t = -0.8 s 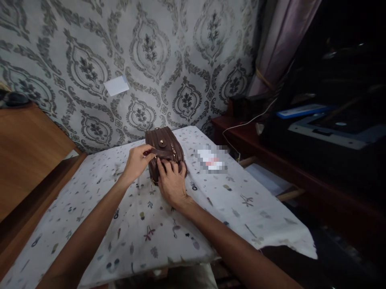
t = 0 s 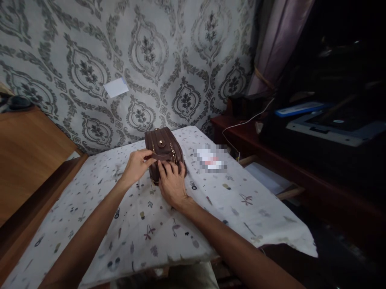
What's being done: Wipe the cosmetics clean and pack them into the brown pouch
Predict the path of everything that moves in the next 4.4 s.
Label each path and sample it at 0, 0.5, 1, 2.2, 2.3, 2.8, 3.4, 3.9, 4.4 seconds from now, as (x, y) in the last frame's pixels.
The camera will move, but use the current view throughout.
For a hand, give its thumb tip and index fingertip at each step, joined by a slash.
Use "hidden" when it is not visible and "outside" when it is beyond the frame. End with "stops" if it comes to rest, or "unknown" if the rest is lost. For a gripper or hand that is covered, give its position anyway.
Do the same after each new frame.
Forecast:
left hand: (155, 158)/(155, 162) (169, 154)/(172, 145) (174, 147)/(172, 151) (175, 151)/(171, 157) (175, 151)/(171, 157) (175, 153)/(171, 158) stops
right hand: (160, 177)/(157, 161) (171, 178)/(171, 161) (176, 176)/(174, 159) (175, 177)/(174, 159) (175, 177)/(174, 159) (175, 177)/(174, 160) (176, 177)/(173, 162) stops

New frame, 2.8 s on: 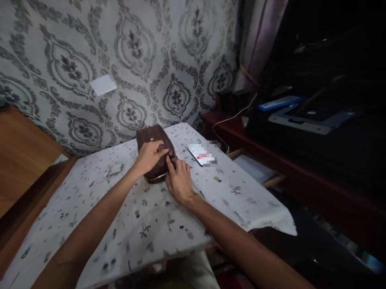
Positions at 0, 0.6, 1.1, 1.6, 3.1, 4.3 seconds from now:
left hand: (167, 149)/(162, 154) (166, 150)/(162, 155) (167, 150)/(163, 156) (167, 151)/(163, 156) (167, 152)/(163, 158) (169, 158)/(167, 161)

